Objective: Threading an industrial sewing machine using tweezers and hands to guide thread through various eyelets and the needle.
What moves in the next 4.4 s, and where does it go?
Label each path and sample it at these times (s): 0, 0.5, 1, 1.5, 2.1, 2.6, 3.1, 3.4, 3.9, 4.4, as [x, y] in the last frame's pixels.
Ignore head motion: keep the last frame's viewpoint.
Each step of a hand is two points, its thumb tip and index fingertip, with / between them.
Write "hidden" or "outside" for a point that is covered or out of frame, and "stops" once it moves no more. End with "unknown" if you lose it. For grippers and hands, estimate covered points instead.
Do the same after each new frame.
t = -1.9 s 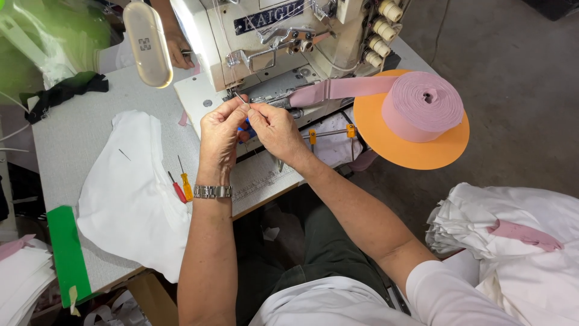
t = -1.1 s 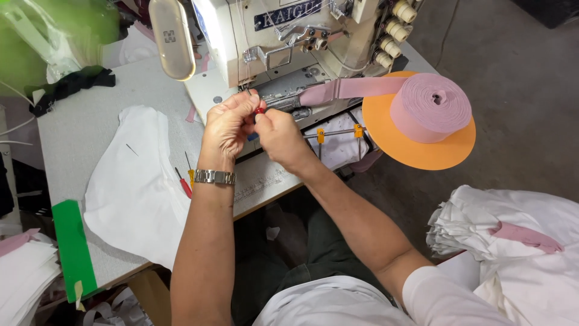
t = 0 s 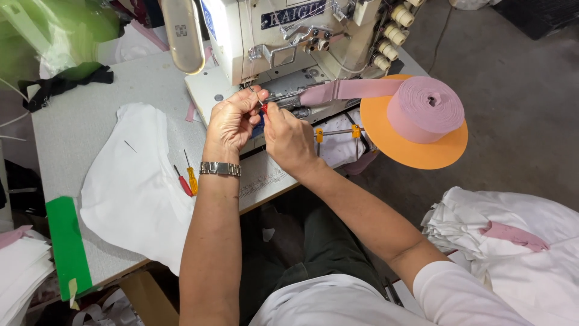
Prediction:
red-handled hex screwdriver: [263, 107] [265, 110] [269, 115] [269, 113] [268, 122] [256, 104] [263, 112] [262, 105] [262, 103] [271, 117]
right hand: [267, 116]/[266, 106] [267, 116]/[265, 100] [265, 118]/[265, 105] [267, 113]/[264, 106] [264, 108]/[254, 126] [255, 107]/[258, 118] [256, 116]/[270, 118] [263, 105]/[262, 123] [261, 106]/[256, 120] [260, 103]/[252, 125]

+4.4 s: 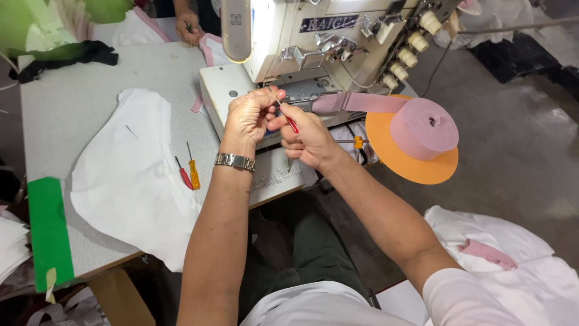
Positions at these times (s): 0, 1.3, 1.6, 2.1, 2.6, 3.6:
red-handled hex screwdriver: [289, 120] [282, 106] [289, 115] [282, 104] [276, 103] [395, 318]
left hand: [281, 92]/[276, 89] [281, 95]/[278, 91] [279, 93]/[274, 86] [280, 96]/[278, 88] [262, 99]/[245, 75] [264, 93]/[250, 87]
right hand: [283, 104]/[271, 125] [277, 106]/[279, 124] [282, 98]/[272, 116] [277, 102]/[281, 122] [286, 117]/[281, 102] [395, 325]/[399, 322]

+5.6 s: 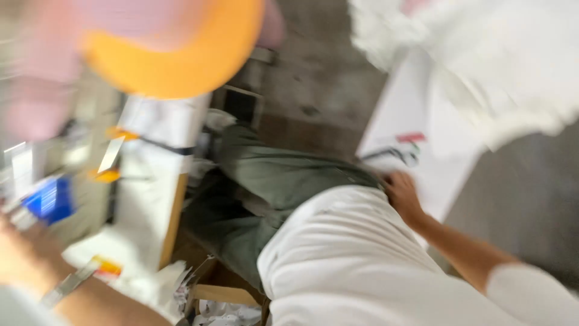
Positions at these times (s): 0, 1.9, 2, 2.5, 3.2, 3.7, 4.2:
metal tweezers: hidden [188, 68] [190, 70] [167, 118] [121, 215] outside outside
left hand: [48, 216]/[3, 200] [107, 316]/[134, 320] outside outside [107, 315]/[46, 310] outside outside
right hand: [381, 192]/[375, 179] [199, 71]/[198, 62] [191, 73]/[194, 70] [216, 63]/[210, 68] [120, 202]/[128, 195] outside outside

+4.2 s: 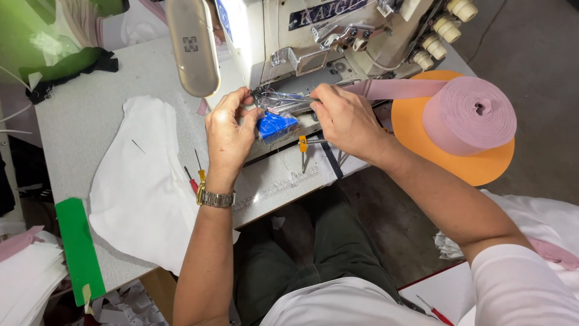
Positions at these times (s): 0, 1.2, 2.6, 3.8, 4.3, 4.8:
metal tweezers: [294, 97] [261, 92] [261, 96] stops
left hand: [260, 110]/[251, 90] [260, 101]/[251, 89] [256, 90]/[247, 100] [258, 99]/[254, 98] [261, 98]/[257, 99] [267, 96]/[258, 102]
right hand: [316, 104]/[313, 99] [284, 92]/[280, 91] [266, 89]/[273, 100] [271, 92]/[272, 95] [275, 89]/[273, 92] [270, 94]/[276, 97]

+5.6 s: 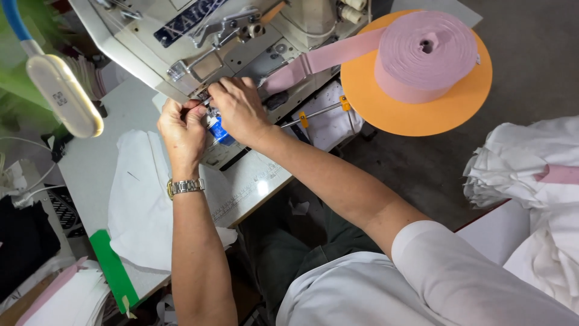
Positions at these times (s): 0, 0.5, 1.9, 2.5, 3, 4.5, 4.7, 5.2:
left hand: [204, 106]/[199, 111] [207, 101]/[199, 108] [208, 98]/[206, 101] [207, 99]/[203, 106] [207, 106]/[202, 113] [205, 112]/[198, 110] [243, 116]/[247, 111] [340, 133]/[346, 127]
right hand: [210, 99]/[214, 101] [213, 97]/[218, 100] [207, 94]/[215, 92] [206, 97]/[215, 102] [211, 105]/[214, 104] [253, 141]/[243, 129] [397, 207]/[389, 202] [483, 295]/[476, 288]

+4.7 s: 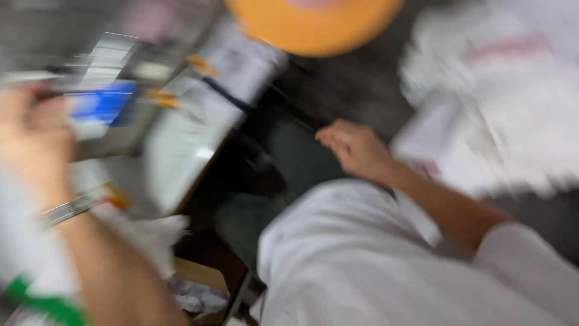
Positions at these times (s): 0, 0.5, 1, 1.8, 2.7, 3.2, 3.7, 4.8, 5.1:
red-handled hex screwdriver: hidden [436, 185] [356, 171] [74, 121] [68, 94] [66, 95] [73, 95] [85, 91] [81, 97]
left hand: [124, 98]/[125, 90] [256, 85]/[261, 76] [122, 194]/[102, 186] [79, 116]/[64, 96] [72, 88]/[64, 72] [66, 94]/[61, 79] [63, 85]/[66, 79] [68, 78]/[65, 68] [70, 76]/[65, 66]
right hand: [329, 147]/[320, 144] [431, 197]/[424, 193] [427, 183]/[422, 171] [101, 144]/[88, 125] [79, 104]/[70, 88] [83, 105]/[76, 90] [59, 100]/[78, 97] [96, 108]/[105, 96] [62, 100]/[94, 118]

